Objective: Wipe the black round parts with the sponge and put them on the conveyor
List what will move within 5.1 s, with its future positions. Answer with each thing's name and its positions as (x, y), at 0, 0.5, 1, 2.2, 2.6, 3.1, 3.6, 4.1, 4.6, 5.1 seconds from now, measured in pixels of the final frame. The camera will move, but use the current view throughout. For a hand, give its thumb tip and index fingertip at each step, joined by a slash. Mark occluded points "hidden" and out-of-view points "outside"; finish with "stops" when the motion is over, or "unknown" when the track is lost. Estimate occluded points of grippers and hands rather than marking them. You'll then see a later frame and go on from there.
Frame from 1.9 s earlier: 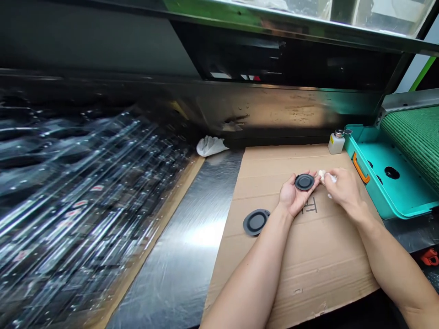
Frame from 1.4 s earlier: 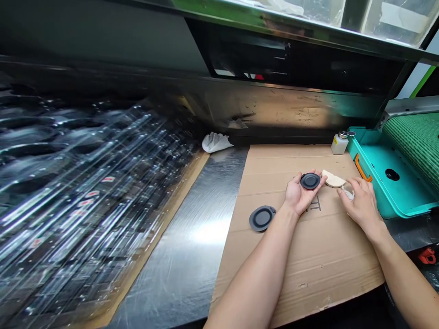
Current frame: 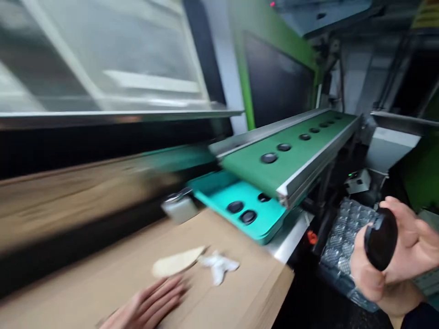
black round part: hidden hidden hidden outside (107, 301) (117, 299) (101, 313) (109, 310) (133, 300) (106, 327)
cream half-round sponge: (178, 262) (178, 262) (178, 262) (173, 258) outside outside (114, 302) (95, 317) (120, 287) outside

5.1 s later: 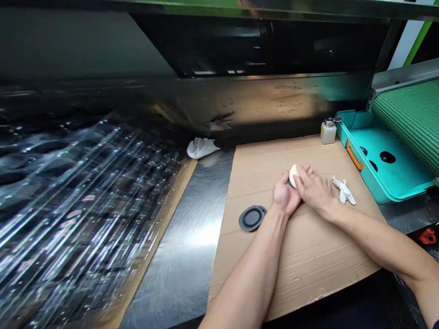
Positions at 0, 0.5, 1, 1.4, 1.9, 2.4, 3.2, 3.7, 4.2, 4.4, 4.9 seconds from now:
black round part: (292, 181) (296, 174) (298, 172) (292, 170) (288, 174) (300, 179) (306, 186) (307, 187) (308, 188) (305, 184) (290, 173)
cream half-round sponge: (294, 175) (322, 157) (303, 178) (314, 169) (329, 161) stops
small white cloth: (344, 191) (344, 191) (344, 191) (344, 191) (340, 184) (291, 169) (305, 175) (310, 175) (326, 191) (331, 192) (323, 175)
left hand: (290, 168)/(303, 161) (283, 168)/(297, 160) (293, 168)/(303, 162) (282, 164)/(293, 162) (272, 166)/(291, 167) (291, 160)/(303, 171) (303, 168)/(313, 184) (308, 172)/(314, 186) (310, 173)/(314, 188) (300, 169)/(312, 177) (285, 167)/(300, 164)
right hand: (300, 171)/(302, 162) (322, 155)/(323, 147) (305, 177)/(299, 174) (315, 167)/(312, 163) (338, 178)/(343, 179) (299, 168)/(299, 171) (310, 174)/(312, 180) (312, 176)/(316, 182) (315, 177)/(315, 184) (318, 177)/(318, 184) (315, 163)/(314, 167)

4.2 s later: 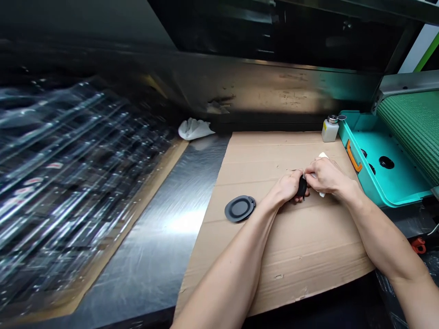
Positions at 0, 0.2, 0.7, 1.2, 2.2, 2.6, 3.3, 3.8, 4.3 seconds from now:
black round part: (301, 186) (299, 182) (284, 170) (288, 167) (294, 174) (296, 177) (293, 169) (297, 170) (285, 164)
small white cloth: (320, 191) (324, 192) (319, 174) (295, 195) (298, 185) (301, 190) (306, 177) (299, 185) (322, 207)
left hand: (305, 172)/(308, 187) (295, 166)/(307, 175) (279, 163)/(295, 161) (275, 161)/(297, 164) (283, 157)/(303, 165) (292, 160)/(304, 170) (284, 160)/(297, 160) (292, 162)/(305, 159) (274, 158)/(286, 152)
right hand: (310, 176)/(310, 183) (313, 176)/(313, 183) (312, 162)/(310, 165) (288, 174)/(285, 179) (299, 171)/(296, 171) (304, 172)/(301, 174) (307, 166)/(303, 168) (300, 171)/(295, 175) (319, 165)/(320, 164)

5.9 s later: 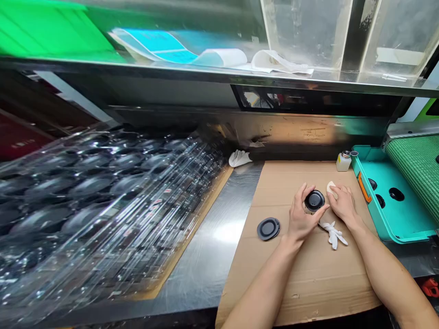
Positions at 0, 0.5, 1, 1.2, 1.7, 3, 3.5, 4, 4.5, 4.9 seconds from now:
black round part: (315, 200) (315, 203) (266, 227) (271, 228) (274, 226) (264, 230) stops
black round part: hidden hidden hidden hidden hidden (389, 162) (307, 194) (310, 193) (310, 189) (306, 191)
small white cloth: (333, 234) (333, 234) (333, 234) (333, 234) (333, 234) (333, 234) (334, 195) (350, 154) (351, 148) (331, 166)
left hand: (327, 206)/(306, 183) (329, 208)/(308, 185) (260, 213)/(263, 221) (268, 214)/(269, 220) (281, 232)/(279, 213) (393, 162)/(385, 153) (309, 190)/(308, 189) (304, 186)/(313, 184) (304, 182)/(312, 180) (297, 181)/(312, 180)
right hand: (330, 193)/(329, 188) (330, 192)/(330, 186) (330, 193)/(330, 187) (330, 193)/(330, 187) (330, 193)/(329, 188) (337, 195)/(336, 192) (334, 187)/(331, 190) (351, 155)/(349, 154) (350, 152)/(349, 151) (331, 160)/(329, 160)

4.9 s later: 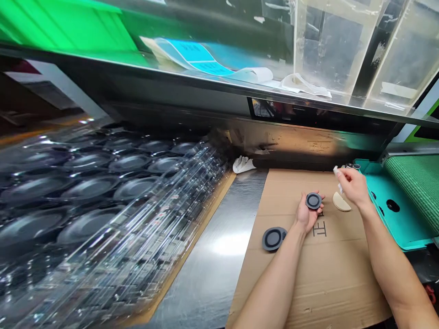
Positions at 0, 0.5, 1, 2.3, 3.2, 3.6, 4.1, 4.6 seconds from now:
black round part: (313, 201) (315, 204) (314, 206) (315, 210) (314, 207) stops
small white cloth: (339, 178) (317, 207) (314, 203) (316, 203) (312, 224) (316, 200) (314, 210) (314, 199)
left hand: (305, 191)/(318, 191) (307, 195)/(319, 195) (311, 198)/(321, 199) stops
right hand: (340, 172)/(336, 172) (317, 208)/(314, 209) (317, 205)/(313, 205) (321, 205)/(318, 206) (315, 212)/(314, 214) (319, 203)/(318, 203) (318, 207)/(315, 208) (318, 202)/(316, 203)

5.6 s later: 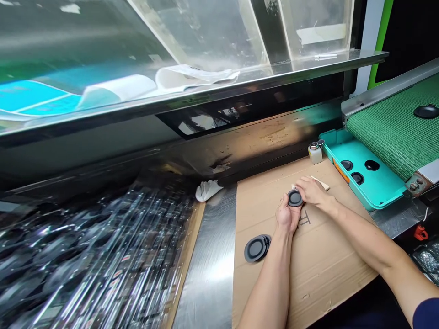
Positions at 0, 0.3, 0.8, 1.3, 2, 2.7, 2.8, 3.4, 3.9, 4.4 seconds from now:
black round part: (295, 197) (294, 198) (289, 193) (286, 194) (292, 196) (279, 194) (282, 195) (294, 198) (285, 196) (282, 195)
cream half-round sponge: (320, 183) (320, 183) (320, 183) (289, 193) (302, 181) (309, 185) stops
small white cloth: (294, 186) (298, 190) (311, 205) (311, 211) (311, 211) (301, 199) (300, 195) (293, 190) (312, 193) (315, 207)
left hand: (286, 192)/(293, 188) (283, 193)/(292, 189) (281, 189)/(289, 183) (280, 190)/(286, 182) (284, 190)/(292, 184) (269, 191)/(280, 182) (270, 191)/(282, 181) (287, 188)/(298, 185) (273, 193)/(285, 185) (267, 192)/(285, 185)
right hand: (298, 187)/(298, 190) (300, 192)/(299, 193) (297, 200)/(304, 205) (293, 197)/(289, 191) (302, 183)/(301, 183) (303, 200)/(306, 203) (298, 193)/(301, 196) (296, 195)/(294, 197) (310, 185)/(310, 186) (302, 193)/(310, 192)

